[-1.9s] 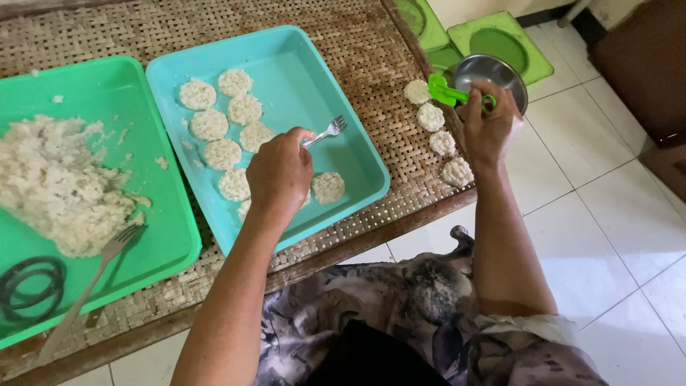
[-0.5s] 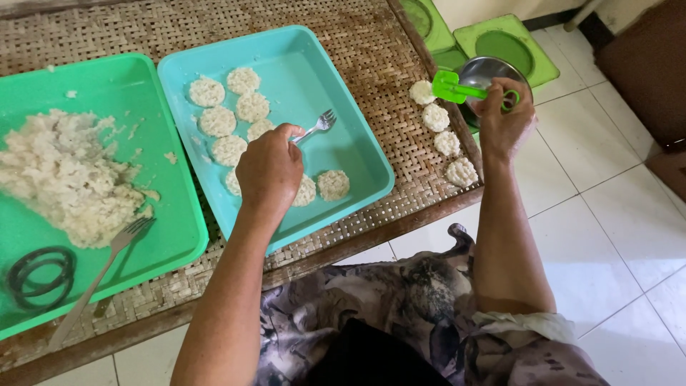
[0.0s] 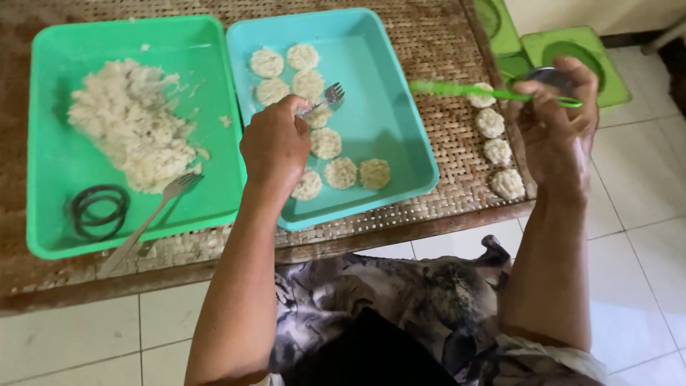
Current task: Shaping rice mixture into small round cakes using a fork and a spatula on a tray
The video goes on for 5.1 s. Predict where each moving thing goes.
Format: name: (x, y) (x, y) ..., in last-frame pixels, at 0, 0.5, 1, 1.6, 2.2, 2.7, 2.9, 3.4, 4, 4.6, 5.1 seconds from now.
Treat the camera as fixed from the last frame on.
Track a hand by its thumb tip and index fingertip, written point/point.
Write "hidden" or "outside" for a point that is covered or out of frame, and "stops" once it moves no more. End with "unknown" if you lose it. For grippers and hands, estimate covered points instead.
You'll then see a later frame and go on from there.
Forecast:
small metal fork: (320, 103) (319, 124) (322, 132) (317, 137) (309, 143) (306, 144) (306, 144) (303, 144) (311, 150) (330, 190) (330, 191)
green plastic spatula: (482, 92) (445, 121) (433, 101) (384, 97) (397, 128) (369, 154) (368, 159) (370, 173) (409, 143) (395, 109) (383, 123)
left hand: (294, 127)/(305, 111) (290, 146)/(302, 128) (292, 156)/(304, 138) (288, 157)/(298, 140) (280, 159)/(294, 148) (277, 162)/(291, 146) (276, 162)/(291, 146) (276, 161)/(290, 152) (278, 166)/(293, 156) (299, 196)/(317, 193) (300, 204)/(317, 194)
right hand: (541, 96)/(564, 61) (492, 103)/(495, 84) (467, 65)/(467, 59) (391, 59)/(393, 63) (419, 127)/(422, 123) (401, 148)/(378, 148) (399, 154)/(383, 154) (402, 165)/(387, 165) (445, 125)/(423, 122) (416, 84)/(406, 87) (401, 89)/(384, 96)

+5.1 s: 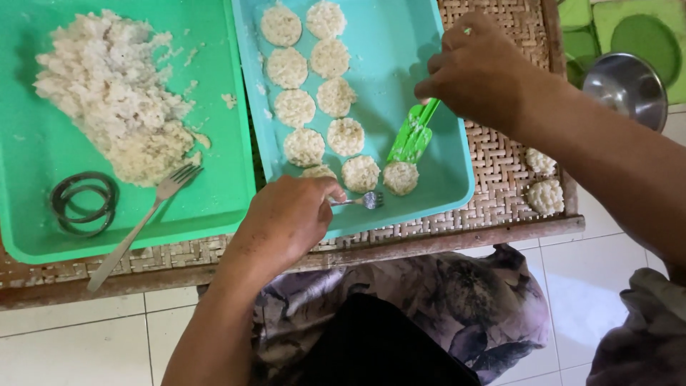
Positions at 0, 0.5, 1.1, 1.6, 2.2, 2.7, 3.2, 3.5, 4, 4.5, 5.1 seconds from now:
small metal fork: (354, 202) (352, 202) (458, 82) (552, 54) (531, 52) (536, 45) (533, 42) (543, 43) (527, 32) (509, 43) (491, 48)
green plastic spatula: (420, 120) (422, 157) (583, 53) (568, 56) (566, 54) (567, 54) (578, 48) (578, 46) (589, 34) (578, 44) (578, 37)
round white rice cake: (401, 177) (398, 197) (534, 40) (530, 41) (527, 43) (524, 50) stops
left hand: (319, 214)/(339, 202) (317, 209)/(339, 203) (414, 105)/(442, 85) (521, 66)/(540, 55) (501, 65)/(518, 53) (510, 59)/(524, 42) (506, 53)/(519, 42) (522, 54)/(530, 42) (501, 45)/(513, 35) (480, 55)/(495, 44) (463, 63)/(478, 49)
right hand: (449, 82)/(427, 88) (436, 136)/(428, 136) (630, 71)/(615, 61) (593, 66)/(584, 65) (598, 61)/(597, 58) (597, 62)/(599, 56) (610, 57)/(622, 47) (610, 57)/(619, 45) (627, 39)/(634, 29) (625, 56)/(618, 42) (605, 51)/(615, 41)

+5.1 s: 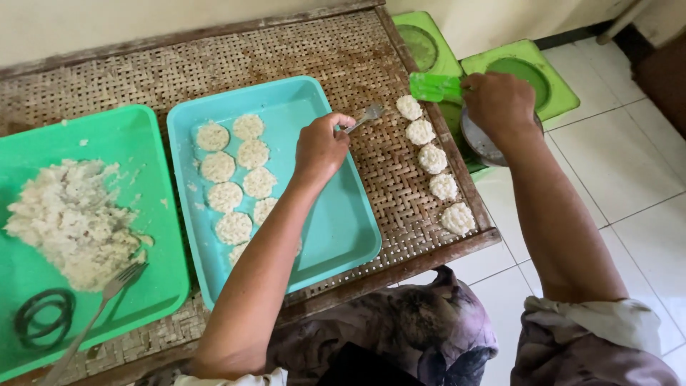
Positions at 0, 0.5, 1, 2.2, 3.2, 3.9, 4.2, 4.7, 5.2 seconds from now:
green plastic spatula: (442, 88) (432, 87) (422, 94) (432, 103) (449, 99) (437, 92) (433, 96) (447, 97) (438, 93)
right hand: (465, 93)/(472, 83) (453, 91)/(464, 95) (443, 94)/(473, 104) (474, 97)/(454, 83) (484, 114)/(493, 110) (473, 105)/(460, 96) (472, 105)/(459, 98) (489, 114)/(476, 106) (478, 108)/(467, 102)

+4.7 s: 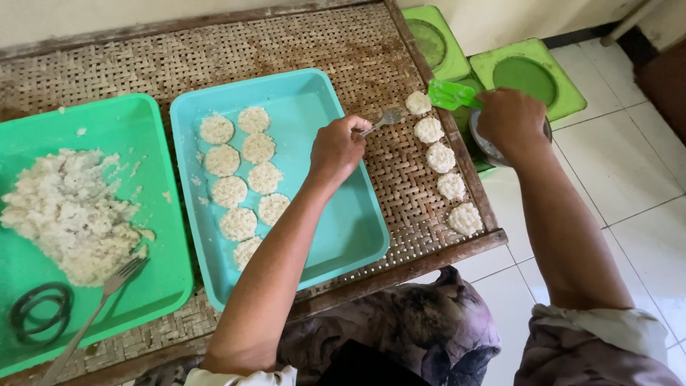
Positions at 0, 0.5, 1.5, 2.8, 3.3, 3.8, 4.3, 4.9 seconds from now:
small metal fork: (377, 125) (377, 124) (373, 125) (378, 126) (349, 117) (242, 202) (227, 231) (210, 238)
green plastic spatula: (456, 95) (447, 92) (437, 95) (461, 99) (465, 88) (351, 195) (345, 206) (317, 217)
left hand: (356, 140)/(369, 129) (358, 140)/(369, 128) (355, 141)/(366, 130) (355, 141)/(367, 130) (326, 131)/(337, 122) (221, 227)/(231, 211) (200, 262)/(216, 241) (190, 271)/(200, 250)
right hand: (497, 114)/(484, 106) (487, 108)/(475, 102) (479, 104)/(461, 95) (500, 114)/(493, 100) (492, 119)/(493, 96) (380, 198)/(371, 189) (375, 206)/(365, 195) (347, 213)/(339, 206)

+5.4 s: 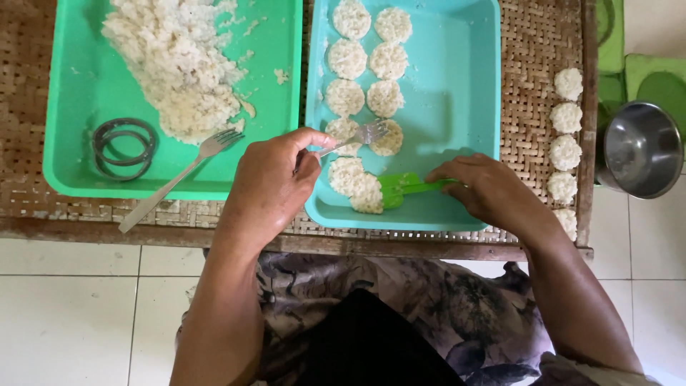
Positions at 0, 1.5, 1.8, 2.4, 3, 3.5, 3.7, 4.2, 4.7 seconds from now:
small metal fork: (349, 140) (603, 53) (593, 54) (603, 56) (595, 52) (593, 57) (594, 57) (559, 31) (535, 41)
green plastic spatula: (414, 186) (620, 67) (624, 65) (625, 68) (644, 66) (655, 57) (658, 53) (628, 57) (620, 41)
round white rice cake: (367, 194) (567, 44) (575, 43) (573, 47) (578, 55) stops
left hand: (315, 163)/(332, 148) (570, 61)/(588, 55) (560, 68)/(578, 62) (580, 56)/(585, 58) (561, 59)/(577, 55) (563, 67)/(574, 66) (562, 70)/(574, 60) (519, 45)/(538, 34) (487, 67)/(512, 46)
right hand: (445, 192)/(433, 182) (640, 94)/(636, 82) (658, 89)/(647, 79) (659, 83)/(650, 81) outside/(679, 80) outside outside (683, 88)/(666, 72) (677, 74)/(669, 51)

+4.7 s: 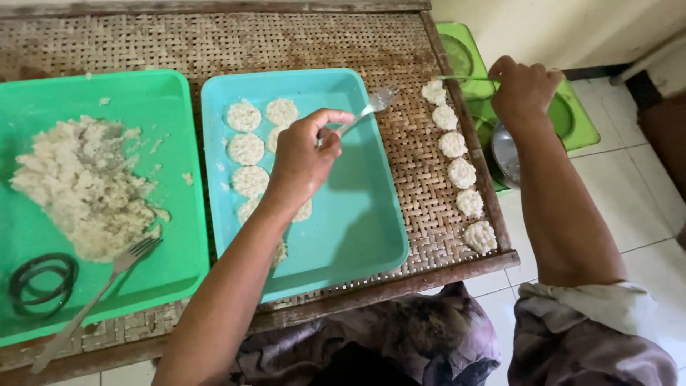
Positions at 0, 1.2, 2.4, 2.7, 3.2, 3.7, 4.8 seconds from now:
small metal fork: (364, 112) (355, 122) (361, 128) stops
green plastic spatula: (461, 78) (481, 79) (463, 87) (475, 77) (477, 73) (470, 73) (456, 72)
left hand: (337, 138)/(349, 118) (327, 148)/(341, 131) (334, 153)/(347, 136) stops
right hand: (510, 93)/(497, 78) (528, 78)/(512, 62) (504, 82)/(493, 75) (517, 87)/(509, 75) (516, 88)/(512, 76) (508, 85)/(503, 77) (493, 83)/(489, 75)

